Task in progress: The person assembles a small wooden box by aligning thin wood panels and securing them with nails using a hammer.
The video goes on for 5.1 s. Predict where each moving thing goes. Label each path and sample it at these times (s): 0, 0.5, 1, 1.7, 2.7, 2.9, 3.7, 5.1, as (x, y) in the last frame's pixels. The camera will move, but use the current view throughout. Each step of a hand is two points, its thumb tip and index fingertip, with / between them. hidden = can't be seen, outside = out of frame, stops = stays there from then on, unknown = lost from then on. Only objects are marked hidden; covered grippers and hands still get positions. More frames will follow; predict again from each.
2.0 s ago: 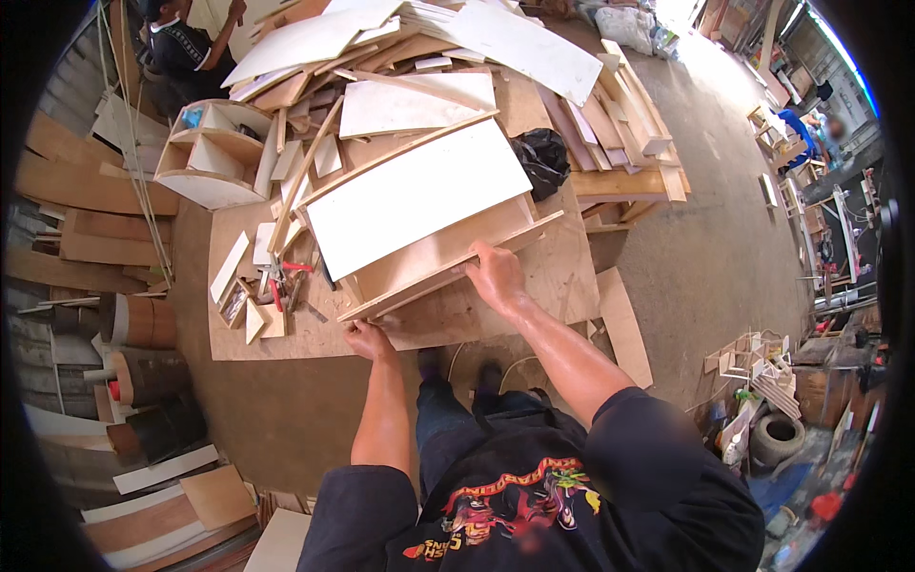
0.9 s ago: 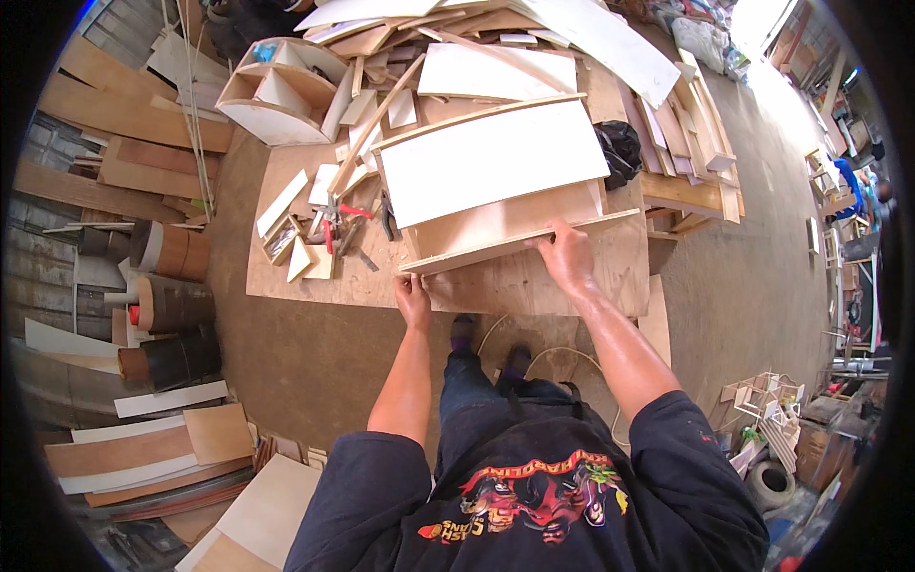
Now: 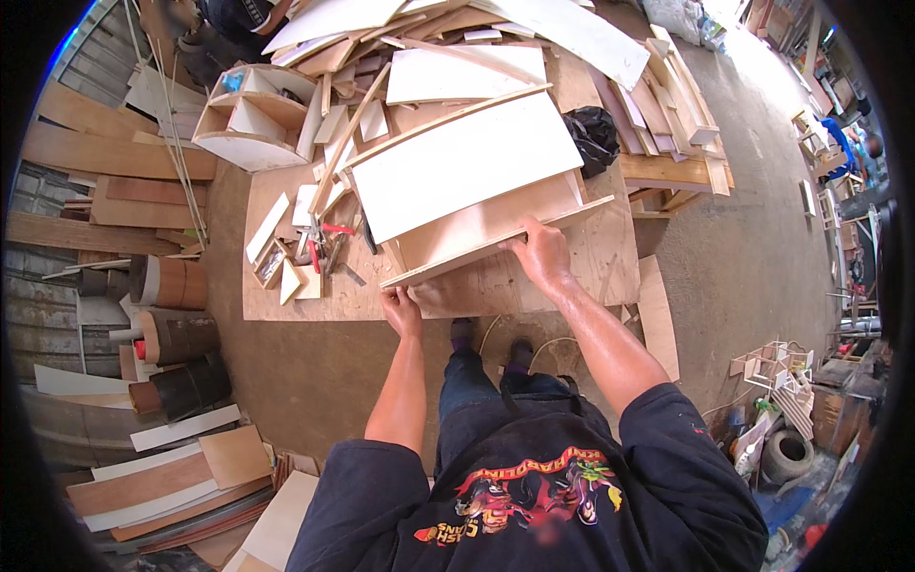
wooden box with white panel: (472, 187) (473, 180) (479, 176) (485, 175) (485, 178) (483, 178) (489, 179) (479, 184)
left hand: (397, 284)/(399, 288) (374, 292)/(375, 295) (390, 259)/(384, 259) (389, 263)/(382, 259) (465, 216)/(458, 218) (456, 221)/(450, 225) (442, 235)/(438, 239) (454, 243)/(449, 245)
right hand: (504, 243)/(523, 228) (497, 241)/(517, 235) (485, 234)/(502, 233) (493, 230)/(494, 241) (549, 251)/(570, 226) (571, 236)/(588, 214) (563, 235)/(568, 204) (550, 162)/(555, 169)

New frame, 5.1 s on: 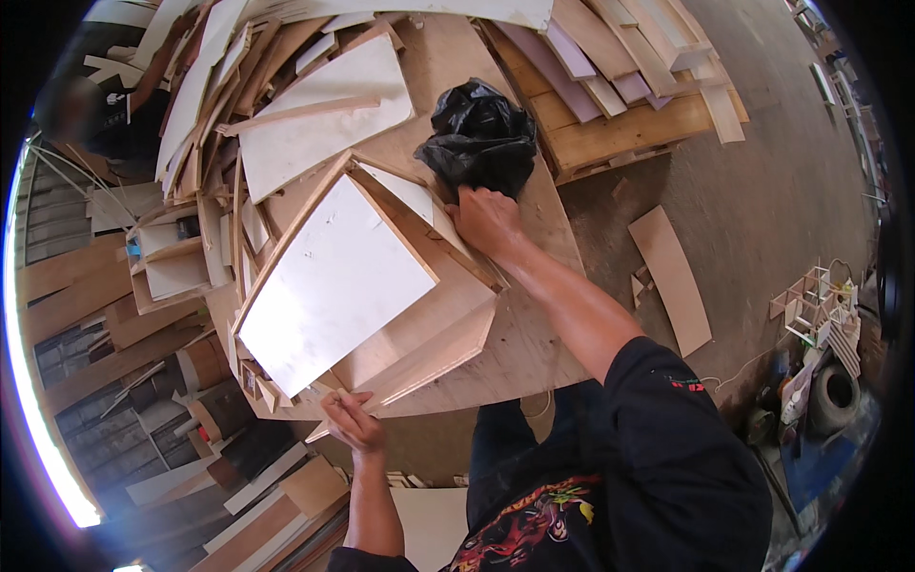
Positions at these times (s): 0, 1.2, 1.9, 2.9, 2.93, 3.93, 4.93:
hammer with wooden handle: hidden hidden (471, 144) (536, 321) (517, 319) (502, 328) (521, 323)
black plastic bag: (479, 139) (483, 133) (505, 108) (501, 117) stops
left hand: (344, 394)/(343, 391) (342, 385)/(343, 382) (346, 380)/(345, 378) (336, 382)/(337, 380) (336, 382)/(338, 380) (336, 381)/(336, 378) (344, 371)/(343, 369)
right hand: (453, 205)/(467, 205) (457, 192)/(463, 189) (473, 167)/(474, 157) (526, 345)/(534, 329) (524, 345)/(533, 328) (500, 354)/(511, 339) (515, 341)/(523, 330)

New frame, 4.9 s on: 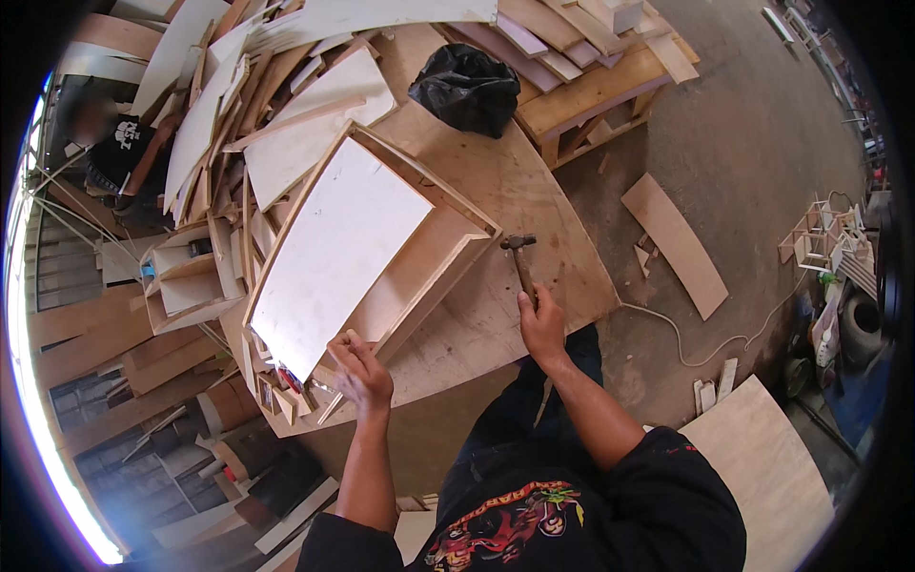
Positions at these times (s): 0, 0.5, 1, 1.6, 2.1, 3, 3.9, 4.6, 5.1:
wooden box with white panel: (360, 265) (348, 272) (348, 273) (338, 288) (329, 292) (357, 267) (345, 281) (377, 259) (373, 254)
left hand: (353, 337)/(353, 338) (357, 328)/(355, 333) (375, 324)/(367, 317) (384, 316)/(382, 317) (396, 344)/(375, 342) (386, 367)/(374, 370) (372, 374)/(347, 371) (373, 378)/(369, 374) (374, 377)/(369, 377)
right hand: (522, 295)/(528, 286) (516, 299)/(525, 279) (369, 335)/(360, 323) (380, 308)/(385, 307) (400, 290)/(399, 290) (411, 275)/(415, 272) (404, 281)/(408, 278) (554, 203)/(549, 208) (500, 302)/(498, 295)

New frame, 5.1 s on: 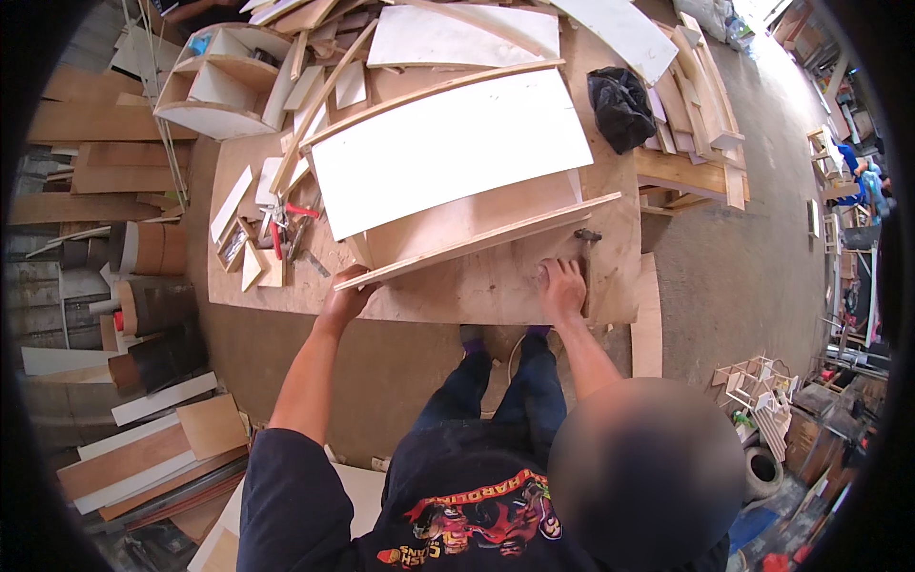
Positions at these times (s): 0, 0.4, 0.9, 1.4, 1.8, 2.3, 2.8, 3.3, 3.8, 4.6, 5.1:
hammer with wooden handle: (588, 266) (589, 264) (439, 312) (405, 294) (406, 298) (407, 291) (476, 295) (569, 256) (569, 249) (451, 304) (457, 297)
right hand: (541, 273)/(543, 267) (588, 269)/(604, 267) (463, 307)/(460, 291) (434, 293)/(430, 287) (431, 288)/(428, 284) (424, 285)/(422, 280) (487, 303)/(494, 293) (560, 255)/(548, 261) (566, 249)/(551, 250) (468, 310)/(473, 305) (468, 310)/(473, 298)

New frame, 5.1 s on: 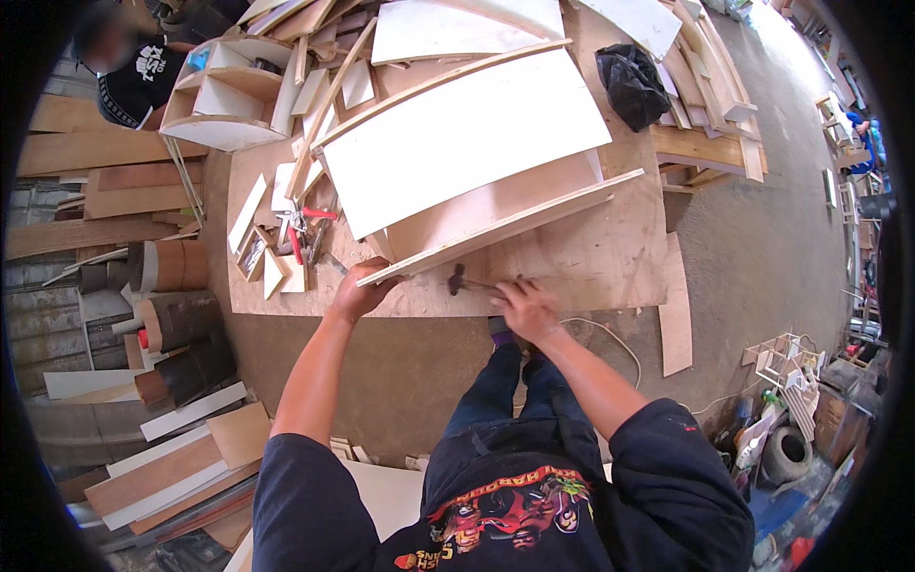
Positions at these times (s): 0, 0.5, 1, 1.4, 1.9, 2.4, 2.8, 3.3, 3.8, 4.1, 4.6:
wooden box with white panel: (472, 157) (475, 160) (470, 159) (465, 159) (464, 160) (463, 158) (457, 163) (443, 170) (423, 177) (416, 175) (405, 171)
hammer with wooden handle: (485, 289) (601, 261) (622, 251) (623, 253) (630, 250) stops
left hand: (398, 278)/(398, 273) (401, 279)/(400, 274) (397, 278)/(395, 273) (399, 284)/(394, 266) (401, 324)/(392, 303) (584, 209)/(596, 184) (614, 179)/(616, 162) (626, 175)/(627, 166) (607, 188)/(599, 183) (600, 190)/(589, 184) (579, 199)/(572, 190)
right hand: (497, 302)/(501, 288) (600, 277)/(608, 267) (615, 263)/(629, 256) (612, 262)/(628, 254) (562, 274)/(563, 267) (556, 276)/(558, 270) (615, 232)/(617, 231) (614, 196)/(612, 192) (605, 189)/(603, 190) (607, 186)/(604, 189) (604, 239)/(607, 244)

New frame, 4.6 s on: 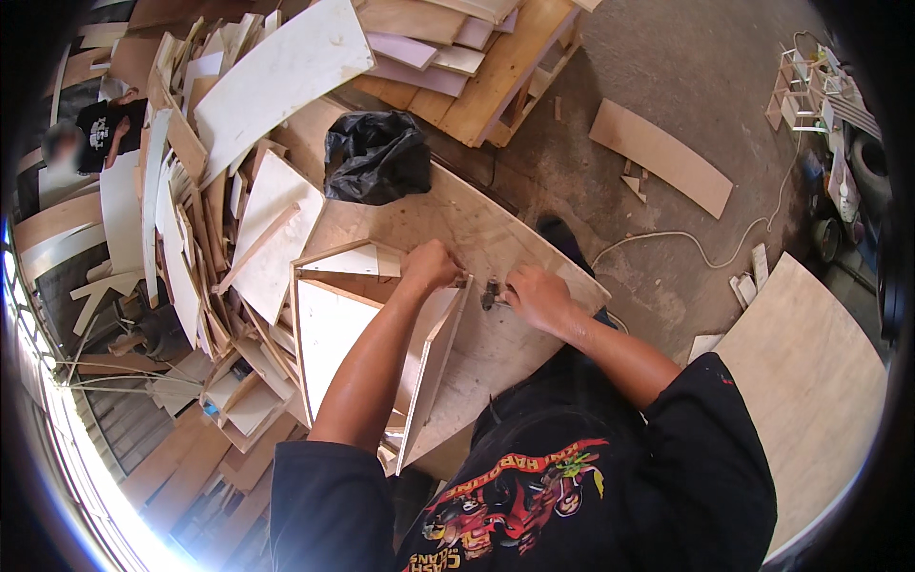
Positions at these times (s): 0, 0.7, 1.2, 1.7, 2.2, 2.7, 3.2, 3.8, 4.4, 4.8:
hammer with wooden handle: (520, 305) (507, 265) stops
left hand: (462, 275)/(454, 268) (462, 277)/(453, 272) (461, 276)/(453, 271) (461, 278)/(452, 273) (461, 277)/(453, 272) (462, 277)/(451, 273) (431, 295)/(442, 272) (426, 286)/(455, 269) stops
right hand: (506, 296)/(516, 288) (508, 281)/(511, 261) stops

